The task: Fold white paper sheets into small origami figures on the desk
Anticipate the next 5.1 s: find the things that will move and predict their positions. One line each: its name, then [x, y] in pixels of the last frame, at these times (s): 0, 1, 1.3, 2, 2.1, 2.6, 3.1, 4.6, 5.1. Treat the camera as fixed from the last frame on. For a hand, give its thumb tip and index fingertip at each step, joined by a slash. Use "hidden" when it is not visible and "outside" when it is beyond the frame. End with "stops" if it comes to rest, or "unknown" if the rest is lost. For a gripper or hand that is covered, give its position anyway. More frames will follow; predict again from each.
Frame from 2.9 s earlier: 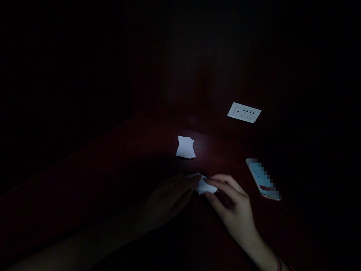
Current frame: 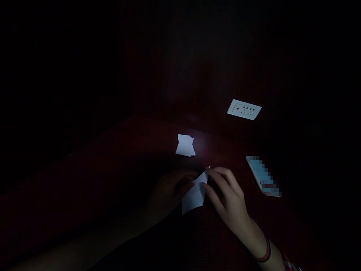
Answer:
white origami paper sheet: [195, 194] [196, 196] [195, 195] [191, 205] [192, 205] [190, 208] stops
left hand: [192, 182]/[197, 175] [188, 178]/[190, 173] [186, 183]/[193, 177] [187, 188]/[192, 189] [187, 189]/[192, 189] [186, 196]/[195, 191] [187, 197]/[192, 194] [186, 194]/[193, 183] [185, 192]/[191, 185]
right hand: [210, 186]/[206, 169] [208, 186]/[200, 181] [202, 194]/[200, 175] [202, 181]/[200, 180] [202, 184]/[202, 175] [203, 201]/[200, 174] [204, 201]/[196, 177] [194, 198]/[192, 185] [199, 194]/[191, 188]

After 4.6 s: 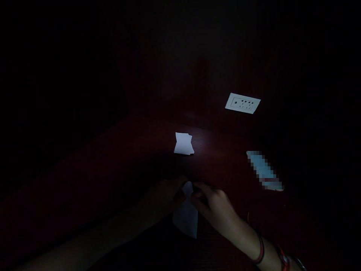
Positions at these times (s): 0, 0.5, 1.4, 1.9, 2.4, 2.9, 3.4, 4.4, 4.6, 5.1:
white origami paper sheet: [187, 212] [187, 211] [191, 218] [194, 212] [196, 208] [194, 208] [194, 204] stops
left hand: [185, 195]/[191, 183] [183, 192]/[190, 185] [184, 204]/[188, 193] [188, 194]/[189, 194] [188, 194]/[194, 195] [189, 191]/[194, 192] [189, 193]/[195, 193] [189, 196]/[197, 193] [189, 195]/[193, 192] [189, 196]/[190, 189]
right hand: [193, 199]/[191, 185] [199, 194]/[190, 188] [195, 199]/[190, 198] [198, 196]/[193, 189] [199, 193]/[194, 192] [201, 192]/[196, 194] [202, 194]/[196, 194] [199, 196]/[196, 193] [201, 195]/[197, 196] [201, 194]/[198, 197]

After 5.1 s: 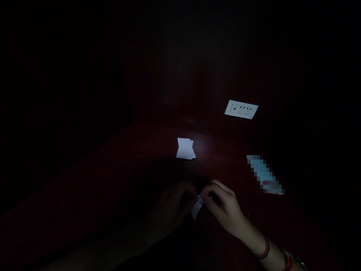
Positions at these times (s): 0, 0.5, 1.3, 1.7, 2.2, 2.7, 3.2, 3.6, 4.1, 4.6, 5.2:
white origami paper sheet: [197, 206] [197, 205] [197, 213] [196, 213] [196, 216] [199, 215] [200, 199] [204, 194] [202, 200] [200, 194] [199, 197]
left hand: [194, 198]/[195, 192] [191, 191]/[193, 173] [198, 196]/[197, 173] [196, 194]/[196, 172] [196, 192]/[198, 173] [193, 190]/[198, 172] [187, 186]/[192, 174] [189, 195]/[196, 192] [193, 202]/[199, 186] [194, 199]/[193, 189] [194, 202]/[196, 195]
right hand: [205, 196]/[202, 199] [206, 192]/[203, 192] [204, 196]/[204, 201] [203, 199]/[203, 204] [200, 201]/[202, 206] [200, 198]/[199, 202] [208, 190]/[205, 183] [214, 183]/[213, 171] [214, 189]/[213, 172] [208, 190]/[212, 171] [208, 194]/[209, 171]

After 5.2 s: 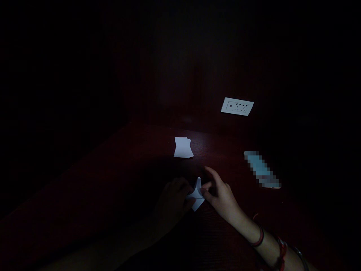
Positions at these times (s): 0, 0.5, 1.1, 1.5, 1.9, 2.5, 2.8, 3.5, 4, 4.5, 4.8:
left hand: [192, 200]/[193, 193] [193, 198]/[196, 188] [192, 201]/[196, 196] [190, 203]/[194, 203] [191, 204]/[194, 197] [193, 205]/[200, 190] [194, 205]/[199, 186] [194, 206]/[199, 188] [193, 206]/[198, 189] [193, 205]/[199, 189] [192, 205]/[199, 183]
right hand: [205, 191]/[206, 169] [205, 194]/[203, 168] [204, 198]/[199, 172] [198, 202]/[198, 173] [204, 196]/[199, 173] [198, 198]/[201, 171] [205, 196]/[201, 172] [203, 195]/[199, 173] [201, 192]/[200, 178] [204, 192]/[201, 179] [204, 190]/[202, 172]

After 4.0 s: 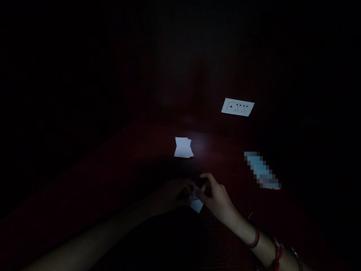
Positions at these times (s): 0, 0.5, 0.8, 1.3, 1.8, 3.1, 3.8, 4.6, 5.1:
white origami paper sheet: [196, 199] [197, 199] [197, 197] [198, 197] [197, 198] [198, 202] [192, 192] [192, 195] [190, 198]
left hand: [192, 204]/[197, 188] [192, 203]/[198, 187] [191, 203]/[198, 182] [192, 203]/[198, 181] [192, 203]/[198, 183] [190, 201]/[201, 195] [189, 187]/[191, 188] [186, 191]/[189, 190] [187, 191]/[190, 190]
right hand: [200, 191]/[199, 177] [203, 191]/[200, 178] [203, 189]/[201, 172] [200, 189]/[198, 169] [204, 191]/[197, 169] [203, 195]/[201, 177] [199, 190]/[197, 176] [196, 192]/[194, 177] [196, 193]/[193, 183]

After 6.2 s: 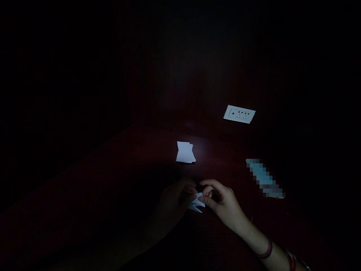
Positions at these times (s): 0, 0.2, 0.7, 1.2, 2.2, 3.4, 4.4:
left hand: [195, 194]/[196, 188] [197, 197]/[196, 184] [195, 193]/[195, 185] [195, 194]/[195, 188] [194, 194]/[192, 197] [197, 197]/[197, 203] [196, 195]/[193, 204]
right hand: [201, 198]/[200, 186] [203, 195]/[201, 192] [203, 195]/[205, 195] [203, 197]/[203, 200] [205, 205]/[199, 198] [202, 200]/[205, 206] [205, 199]/[206, 205]

